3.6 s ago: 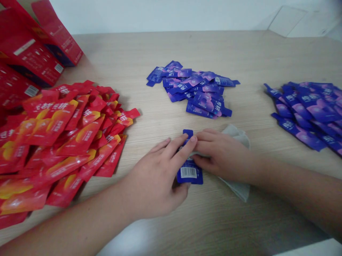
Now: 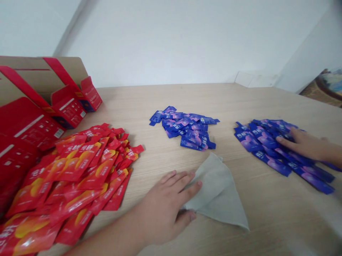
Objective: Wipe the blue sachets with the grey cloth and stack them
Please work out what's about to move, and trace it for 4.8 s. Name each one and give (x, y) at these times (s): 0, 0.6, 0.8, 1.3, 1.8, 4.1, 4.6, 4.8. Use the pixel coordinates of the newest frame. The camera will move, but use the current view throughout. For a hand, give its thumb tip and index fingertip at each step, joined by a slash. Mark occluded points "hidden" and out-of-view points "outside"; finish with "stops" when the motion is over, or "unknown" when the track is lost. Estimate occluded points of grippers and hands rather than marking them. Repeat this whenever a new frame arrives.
small pile of blue sachets: (187, 127) (187, 130) (189, 131) (191, 134) (191, 136) stops
left hand: (190, 217)/(202, 186) (195, 213)/(200, 185) (192, 207)/(201, 185) (197, 218)/(200, 183) (190, 216)/(198, 184) (176, 179)/(170, 159) stops

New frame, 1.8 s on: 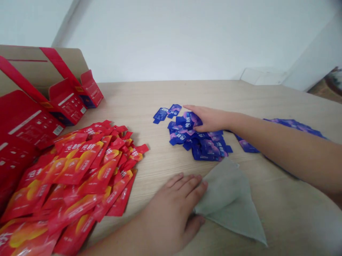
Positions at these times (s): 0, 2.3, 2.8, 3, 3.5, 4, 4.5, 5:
grey cloth: (231, 199) (231, 199) (231, 199) (231, 199) (231, 199) (231, 199) (242, 196) (230, 199)
blue sachet: hidden (180, 156) (180, 157) (181, 156) (179, 163) (182, 166) (190, 185) (191, 182)
small pile of blue sachets: (199, 135) (201, 137) (201, 137) (201, 137) (197, 133) (193, 128) stops
left hand: (200, 222)/(207, 187) (183, 181)/(176, 160) (183, 181)/(176, 160) (184, 182)/(176, 160) (178, 180)/(173, 165) (165, 183)/(179, 167) (183, 194)/(199, 187) (202, 214)/(188, 161)

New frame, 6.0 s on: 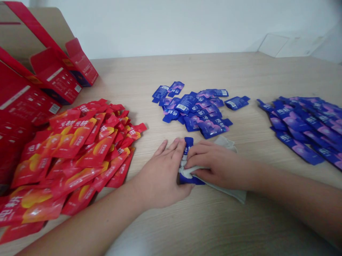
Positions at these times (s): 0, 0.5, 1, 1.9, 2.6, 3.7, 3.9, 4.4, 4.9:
grey cloth: (223, 171) (222, 177) (223, 162) (221, 162) (222, 166) (213, 169) (215, 183) (220, 168) (218, 175)
left hand: (191, 184)/(187, 142) (189, 183)/(185, 141) (190, 183)/(186, 143) (190, 182)/(187, 143) (188, 183)/(186, 144) (196, 195)/(181, 137) (198, 196)/(182, 137) (190, 174)/(182, 141) (196, 186)/(184, 140)
right hand: (194, 171)/(187, 173) (200, 168)/(190, 166) (194, 151)/(189, 151) (199, 148)/(190, 147) (198, 153)/(187, 154) (206, 156)/(199, 147) (191, 189)/(186, 191) (195, 151)/(188, 149) (192, 163)/(184, 163)

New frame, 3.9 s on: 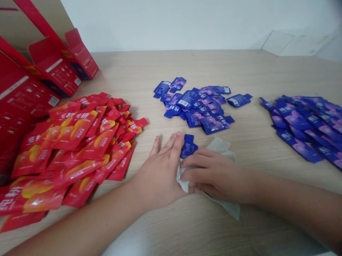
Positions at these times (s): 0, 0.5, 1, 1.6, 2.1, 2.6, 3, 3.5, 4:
grey cloth: (216, 178) (222, 163) (221, 170) (220, 176) (223, 161) (219, 173) (224, 159) (217, 171) (226, 153)
blue sachet: (188, 155) (190, 162) (189, 163) (190, 163) (191, 162) (190, 162) (190, 162) (190, 159) (191, 168)
left hand: (197, 191)/(184, 133) (190, 169)/(183, 137) (196, 181)/(185, 136) (197, 191)/(186, 139) (195, 187)/(186, 139) (193, 180)/(185, 141) (194, 183)/(183, 138) (193, 183)/(185, 141) (198, 193)/(194, 170)
right hand: (192, 183)/(186, 185) (196, 147)/(189, 144) (192, 159)/(185, 159) (196, 170)/(189, 170) (195, 147)/(189, 145) (198, 167)/(189, 165) (195, 147)/(190, 146) (195, 184)/(183, 184) (202, 138)/(194, 135)

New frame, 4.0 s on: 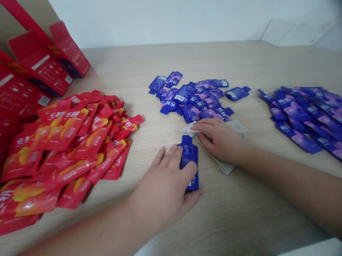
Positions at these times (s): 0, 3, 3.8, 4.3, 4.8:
blue sachet: (237, 93) hidden (194, 153) (195, 158) (197, 158)
small pile of blue sachets: (193, 97) (193, 97) (195, 102) (194, 108) (194, 108)
left hand: (196, 188)/(192, 166) (232, 188)/(231, 159) (182, 159)/(193, 141) (198, 179)/(202, 149) (197, 178)/(200, 148)

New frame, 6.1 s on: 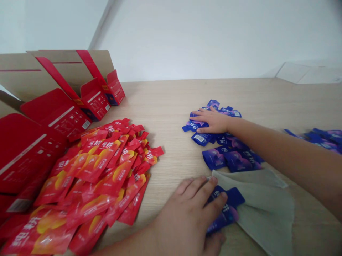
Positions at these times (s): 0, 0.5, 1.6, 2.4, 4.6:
small pile of blue sachets: (222, 135) (217, 129) (217, 125) (221, 129) hidden
left hand: (226, 241)/(229, 198) (227, 240)/(229, 199) (218, 237)/(225, 197) (222, 238)/(226, 197) (221, 211)/(227, 195)
right hand: (196, 133)/(189, 120) (209, 156)/(200, 139) (225, 151)/(228, 138) (242, 158)/(241, 153) unknown

